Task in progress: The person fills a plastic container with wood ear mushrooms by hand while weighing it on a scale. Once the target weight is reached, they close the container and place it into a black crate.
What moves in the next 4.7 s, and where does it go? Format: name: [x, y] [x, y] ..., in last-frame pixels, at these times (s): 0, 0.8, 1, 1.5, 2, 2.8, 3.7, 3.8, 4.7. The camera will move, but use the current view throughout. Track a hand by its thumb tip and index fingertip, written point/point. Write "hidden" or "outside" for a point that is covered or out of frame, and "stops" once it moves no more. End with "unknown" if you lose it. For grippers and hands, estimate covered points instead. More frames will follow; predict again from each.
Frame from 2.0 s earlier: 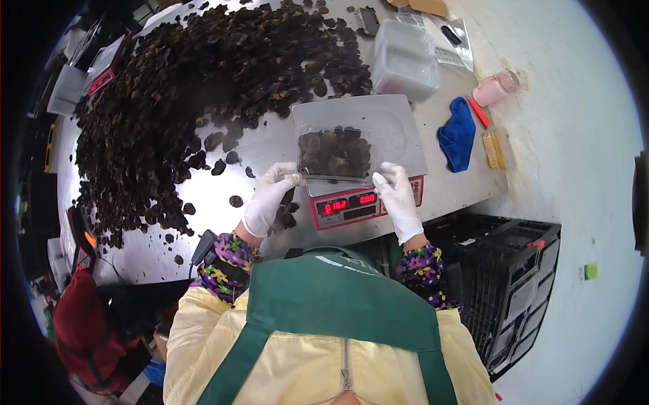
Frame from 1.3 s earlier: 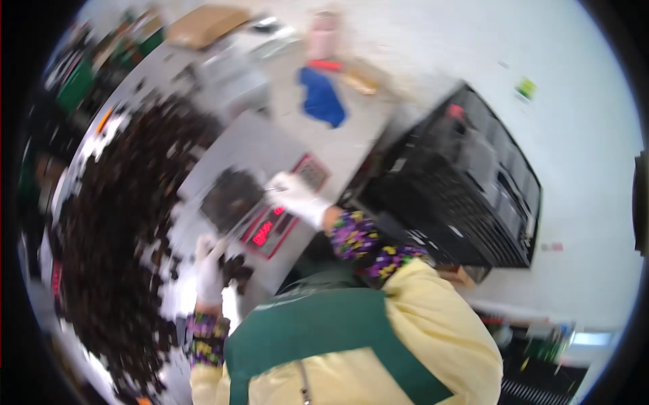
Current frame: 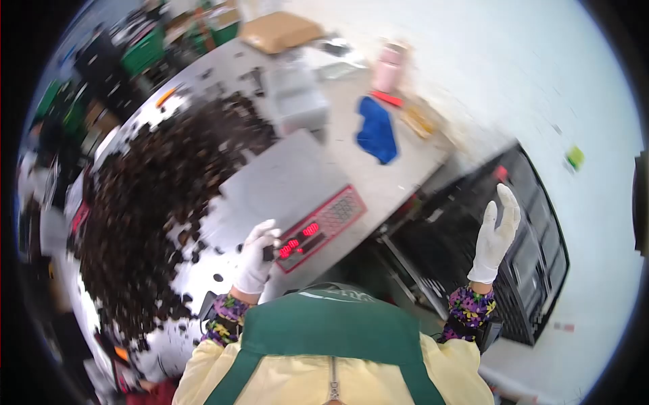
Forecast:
clear plastic clamshell container: hidden [294, 90] [301, 84] [264, 179] [270, 186] [279, 185] stops
handful of wood ear mushrooms: hidden [197, 261] [202, 259] [194, 243] [186, 225] [264, 200] [264, 200] [264, 200] hidden
handful of wood ear mushrooms: hidden hidden hidden hidden hidden [178, 257] [202, 212] [195, 208] hidden
left hand: [270, 236]/[271, 222] [191, 261]/[184, 260] [199, 257]/[191, 254] [189, 232]/[180, 230] [182, 222]/[182, 221] [180, 256]/[174, 252] [204, 213]/[199, 207] [200, 207]/[193, 202] [195, 220]/[172, 215]
right hand: [492, 203]/[502, 184] [319, 114]/[318, 107] [317, 91]/[323, 90] [283, 210]/[275, 201] [285, 229]/[275, 219] [281, 211]/[271, 202] [289, 202]/[280, 196] [293, 201]/[284, 195] [300, 190]/[290, 184]

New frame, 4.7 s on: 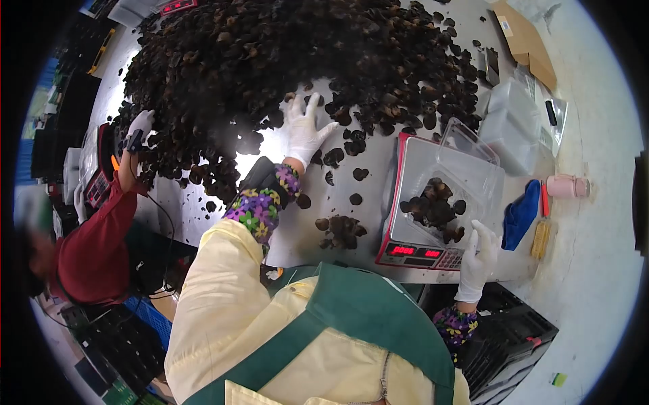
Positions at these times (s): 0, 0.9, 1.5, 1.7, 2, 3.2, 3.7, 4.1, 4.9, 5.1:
handful of wood ear mushrooms: hidden [356, 116] [462, 213] hidden hidden hidden hidden hidden hidden hidden
handful of wood ear mushrooms: hidden hidden hidden hidden [347, 143] [355, 145] [472, 214] hidden hidden hidden
handful of wood ear mushrooms: hidden hidden hidden hidden hidden hidden hidden hidden [347, 159] [345, 138]
left hand: [331, 122]/[311, 93] [365, 117]/[363, 108] [454, 227]/[464, 214] [447, 241]/[470, 216] [317, 140]/[309, 121] [353, 155]/[350, 145] [465, 220]/[469, 210] [402, 170]/[407, 160] [349, 170]/[355, 162] [351, 147]/[349, 137]
right hand: [475, 234]/[475, 222] [460, 235]/[469, 219] [472, 230]/[479, 220] [475, 236]/[483, 225] [483, 233]/[488, 222] [485, 231]/[489, 219] [487, 240]/[491, 231] [488, 241]/[492, 231] [488, 236]/[491, 225] [487, 242]/[490, 232]

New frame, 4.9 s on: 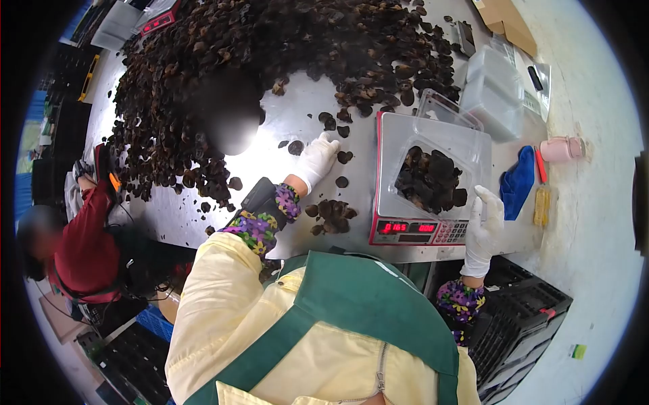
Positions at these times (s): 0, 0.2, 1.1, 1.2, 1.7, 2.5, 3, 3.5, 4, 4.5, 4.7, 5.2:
clear plastic clamshell container: [436, 164] [436, 164] [436, 164] [436, 164] [436, 164] [435, 165] [431, 175] [434, 196] [529, 365] hidden hidden hidden
handful of wood ear mushrooms: [330, 145] [324, 124] [445, 170] [448, 167] hidden hidden hidden hidden hidden hidden hidden hidden
left hand: [332, 155]/[337, 147] [330, 132]/[327, 123] [448, 188]/[456, 164] [418, 162]/[421, 144] [411, 200]/[417, 152] [391, 188]/[382, 163] [391, 186]/[389, 177] [392, 220]/[390, 213] [479, 295]/[488, 291] [467, 269]/[470, 266] [431, 243]/[435, 242] [291, 199]/[297, 195]
right hand: [478, 201]/[479, 188] [479, 208]/[480, 197] [481, 214]/[483, 205] [482, 216]/[485, 207] [453, 211]/[464, 195] [508, 159]/[483, 148] [454, 216]/[451, 212] [461, 234]/[461, 230] [522, 380]/[528, 379] [507, 392]/[512, 396] [545, 342]/[557, 338] [513, 145]/[519, 127]

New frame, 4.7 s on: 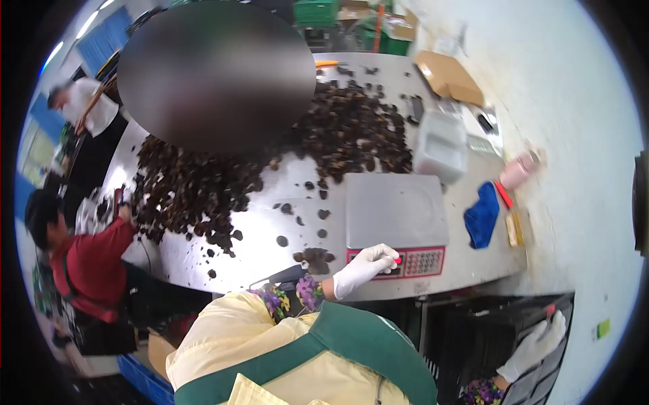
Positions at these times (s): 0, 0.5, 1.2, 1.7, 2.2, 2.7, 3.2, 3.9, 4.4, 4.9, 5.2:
clear plastic clamshell container: hidden [434, 138] [472, 147] [395, 202] stops
left hand: [392, 258]/[396, 259] [280, 237]/[285, 236] [304, 209]/[291, 189] [318, 235]/[320, 223] [327, 195]/[322, 192] [326, 186]/[323, 182] [282, 163]/[281, 159] [308, 231]/[312, 218] [326, 240]/[331, 229] [336, 198]/[334, 194] [345, 175]/[345, 163]
right hand: [547, 326]/[560, 315] [455, 175]/[457, 160] [489, 147]/[485, 151] [391, 243]/[391, 230] [396, 240]/[402, 219] [408, 228]/[411, 212] [408, 225]/[409, 209] [403, 227]/[402, 213] [416, 235]/[419, 222] [413, 236]/[421, 216] [420, 228]/[426, 211]

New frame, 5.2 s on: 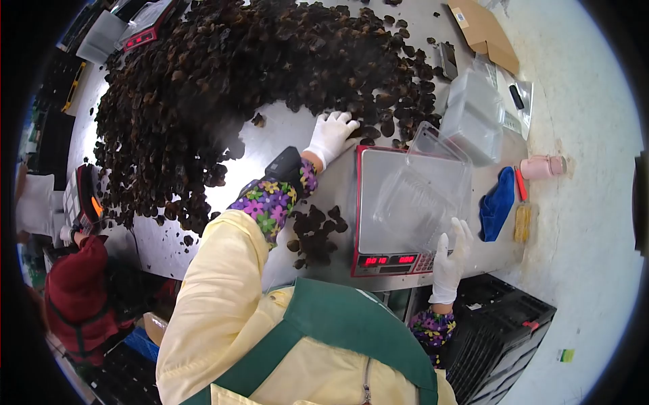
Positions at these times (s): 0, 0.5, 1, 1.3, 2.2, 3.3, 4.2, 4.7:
handful of wood ear mushrooms: hidden hidden [281, 145] [270, 163] [257, 193] [294, 179] [415, 212] [415, 212]
left hand: [354, 139]/[356, 123] [331, 102]/[331, 78] [287, 144]/[286, 133] [279, 178]/[275, 159] [247, 198]/[249, 189] [301, 190]/[296, 168] [372, 180]/[374, 169] [287, 157]/[293, 154]
right hand: [444, 237]/[456, 219] [462, 228]/[469, 212] [458, 228]/[462, 210] [456, 229]/[459, 212] [452, 243]/[456, 227] [448, 244]/[450, 231] [446, 243]/[460, 224] [453, 236]/[461, 221]

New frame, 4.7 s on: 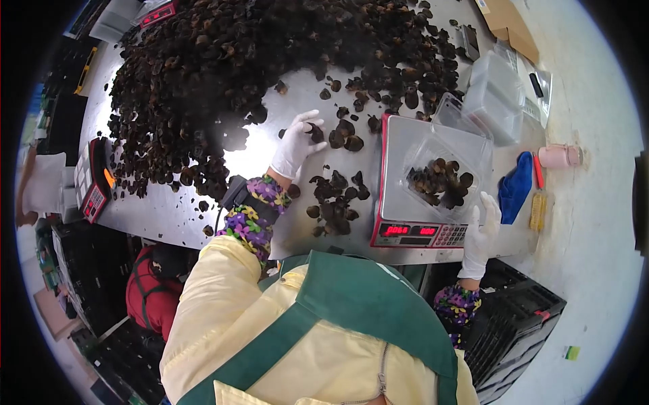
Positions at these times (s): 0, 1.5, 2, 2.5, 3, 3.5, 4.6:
handful of wood ear mushrooms: [315, 134] [371, 123] [443, 176] hidden hidden hidden hidden
handful of wood ear mushrooms: hidden hidden [288, 138] [288, 137] [288, 130] [332, 139] [342, 137]
left hand: [312, 120]/[318, 118] [375, 125]/[369, 117] [442, 184]/[443, 169] [286, 134]/[282, 124] [305, 128]/[302, 124] [333, 140]/[332, 133] [345, 122]/[348, 121]

